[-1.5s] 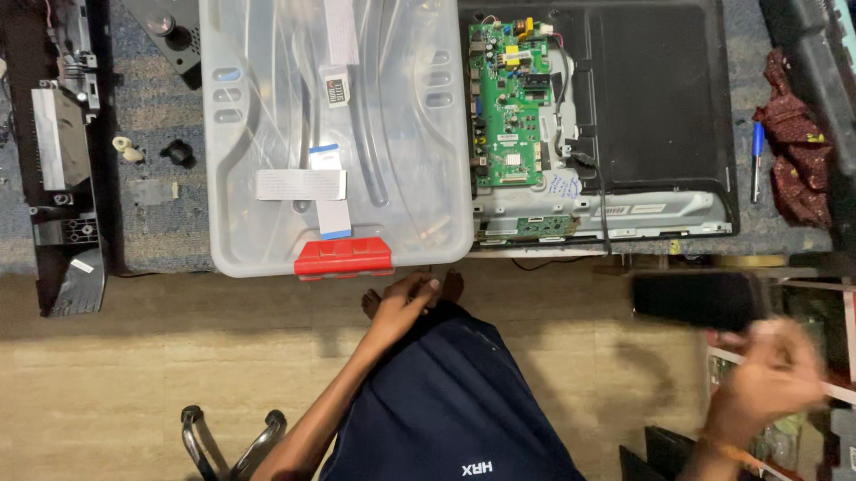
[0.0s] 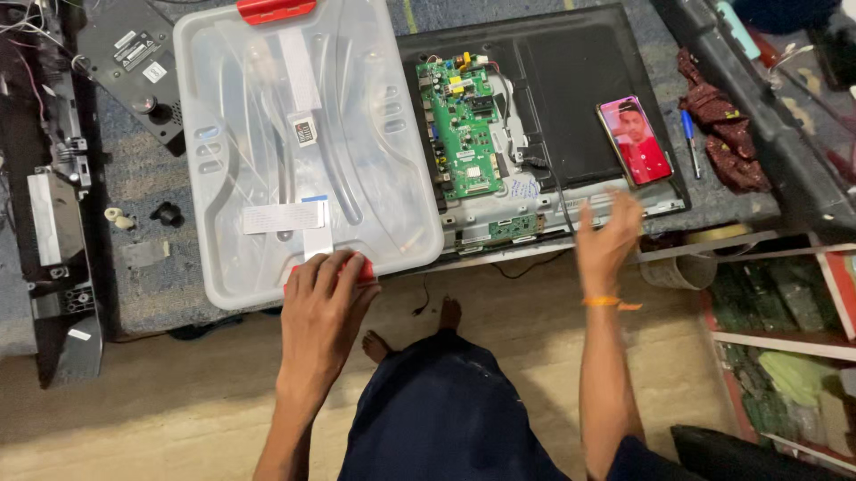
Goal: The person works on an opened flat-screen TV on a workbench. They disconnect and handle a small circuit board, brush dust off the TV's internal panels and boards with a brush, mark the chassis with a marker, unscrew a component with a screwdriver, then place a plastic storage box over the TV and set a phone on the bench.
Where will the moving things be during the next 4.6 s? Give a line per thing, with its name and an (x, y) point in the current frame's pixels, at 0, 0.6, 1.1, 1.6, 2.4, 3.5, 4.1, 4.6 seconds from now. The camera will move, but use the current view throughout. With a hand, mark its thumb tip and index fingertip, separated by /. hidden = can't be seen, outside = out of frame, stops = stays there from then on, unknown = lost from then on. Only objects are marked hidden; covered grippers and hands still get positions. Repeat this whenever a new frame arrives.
smartphone: (635, 140) (635, 139) (634, 139) (634, 141) (635, 142) (615, 143) stops
clear plastic storage box with red latches: (308, 144) (311, 143) (306, 143) (309, 147) (316, 150) (347, 142) (345, 141) (337, 153)
white ribbon cable with blue ends: (317, 230) (317, 230) (317, 230) (317, 230) (317, 230) (317, 230) (295, 221) (279, 215)
left hand: (377, 291)/(361, 255) (358, 298)/(337, 255) (363, 292)/(343, 250) (372, 289)/(348, 244) (378, 290)/(350, 245) (368, 279)/(333, 257) (296, 261)/(286, 208) (269, 265)/(263, 231)
right hand: (581, 205)/(608, 187) (631, 178)/(665, 172) (633, 182)/(672, 171) (617, 176)/(675, 148) (617, 183)/(669, 167) (449, 220)/(461, 199) (420, 237)/(421, 216) (420, 240)/(420, 221)

